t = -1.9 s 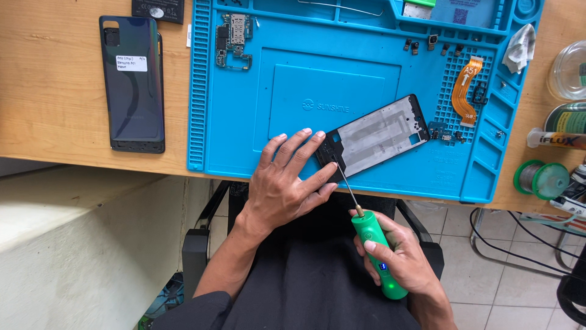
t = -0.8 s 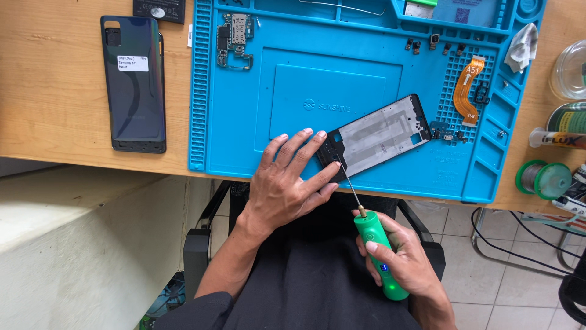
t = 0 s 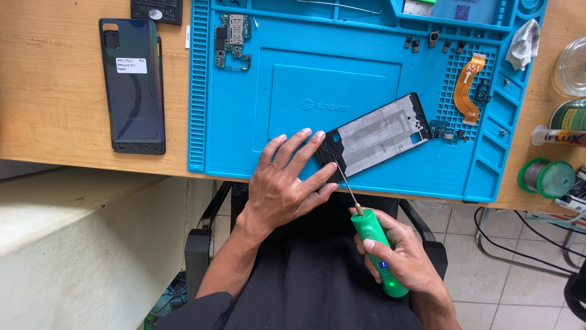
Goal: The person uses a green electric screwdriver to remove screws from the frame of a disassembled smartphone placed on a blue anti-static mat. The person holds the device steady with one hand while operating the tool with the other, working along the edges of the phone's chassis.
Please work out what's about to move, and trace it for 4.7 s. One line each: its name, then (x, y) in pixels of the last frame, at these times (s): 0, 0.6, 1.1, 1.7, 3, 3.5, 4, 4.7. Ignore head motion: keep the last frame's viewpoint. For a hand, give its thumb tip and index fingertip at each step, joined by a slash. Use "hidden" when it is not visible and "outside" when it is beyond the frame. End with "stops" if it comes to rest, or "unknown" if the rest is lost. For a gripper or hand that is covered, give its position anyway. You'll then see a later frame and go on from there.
green electric screwdriver: (374, 240) (372, 241) (370, 242) (366, 243) (367, 243) (363, 244) stops
right hand: (363, 240)/(350, 212) (361, 242)/(350, 213) (360, 243)/(348, 214) (355, 243)/(344, 214) (357, 242)/(346, 212) (352, 242)/(342, 212) (350, 243)/(341, 212) (355, 245)/(343, 213)

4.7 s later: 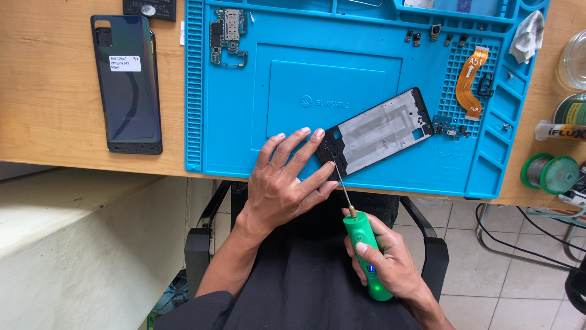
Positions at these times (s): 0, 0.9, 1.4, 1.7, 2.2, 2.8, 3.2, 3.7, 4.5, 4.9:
green electric screwdriver: (363, 243) (370, 247) (374, 249) (375, 250) (369, 245) stops

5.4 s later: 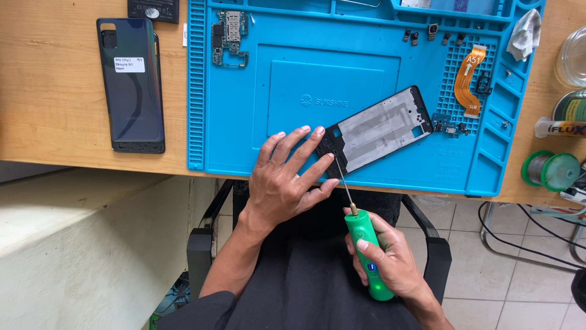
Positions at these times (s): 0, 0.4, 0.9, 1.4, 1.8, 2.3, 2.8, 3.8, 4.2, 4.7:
green electric screwdriver: (365, 242) (366, 242) (366, 242) (368, 243) (366, 242) (367, 242) (370, 242) (382, 247) (384, 248) (413, 235)
left hand: (338, 178)/(331, 156) (339, 178)/(330, 156) (339, 177)/(327, 156) (339, 178)/(328, 157) (339, 178)/(328, 157) (339, 178)/(327, 157) (339, 176)/(327, 145) (331, 169)/(344, 167) (337, 167)/(341, 157) (363, 198)/(363, 142)
right hand: (357, 240)/(346, 210) (358, 240)/(345, 210) (358, 240)/(344, 211) (359, 241)/(346, 212) (358, 239)/(344, 210) (358, 241)/(344, 211) (364, 241)/(350, 211) (371, 252)/(357, 218) (371, 253)/(358, 219) (408, 238)/(390, 202)

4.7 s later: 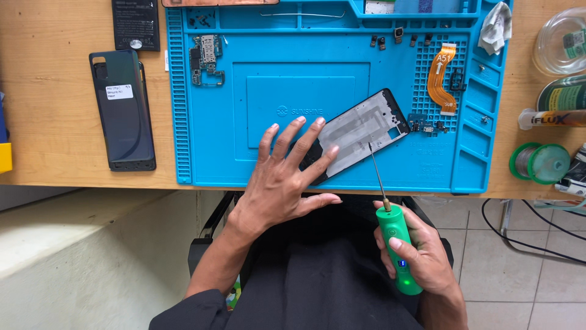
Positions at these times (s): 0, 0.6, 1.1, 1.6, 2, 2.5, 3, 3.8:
green electric screwdriver: (396, 237) (397, 233) (399, 231) (408, 231) (410, 239) (437, 236) (429, 240) (369, 231)
black and silver phone frame: (353, 136) (354, 137) (352, 137) (352, 137) (357, 133) (345, 133) (328, 115) (312, 131)
left hand: (342, 202)/(337, 148) (357, 201)/(354, 140) (336, 197)/(323, 144) (324, 215)/(321, 189) (321, 142)/(390, 163) (308, 110)/(385, 138) (318, 139)/(349, 88) (329, 162)/(334, 119)
right hand: (390, 239)/(375, 205) (391, 236)/(377, 200) (393, 232)/(378, 197) (403, 233)/(388, 198) (406, 239)/(389, 202) (442, 233)/(418, 198) (433, 238)/(411, 201) (367, 224)/(347, 197)

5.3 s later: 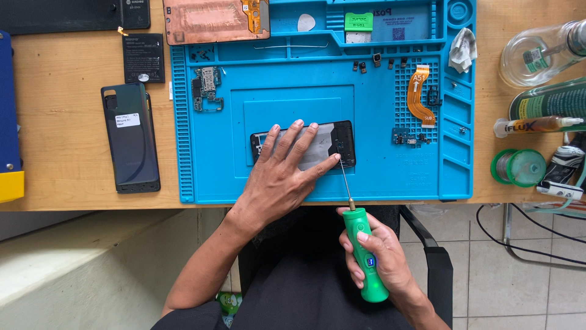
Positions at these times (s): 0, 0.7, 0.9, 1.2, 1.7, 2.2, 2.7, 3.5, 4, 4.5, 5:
green electric screwdriver: (361, 240) (361, 241) (362, 241) (362, 240) (362, 239) (363, 237) (364, 240) (368, 249) stops
black and silver phone frame: (303, 148) (304, 148) (303, 147) (302, 148) (302, 147) (302, 147) (304, 150) (309, 158) stops
left hand: (318, 176)/(338, 154) (320, 176)/(340, 155) (321, 179)/(341, 155) (321, 178)/(345, 156) (322, 178)/(343, 155) (323, 178)/(343, 154) (327, 176)/(342, 152) (318, 178)/(348, 166) (318, 183)/(349, 166) (321, 184)/(348, 166) (322, 179)/(344, 168)
right hand: (356, 232)/(338, 211) (357, 233)/(340, 210) (357, 234)/(341, 211) (358, 233)/(342, 210) (357, 231)/(341, 209) (361, 228)/(341, 209) (361, 233)/(340, 213) (365, 241)/(346, 219) stops

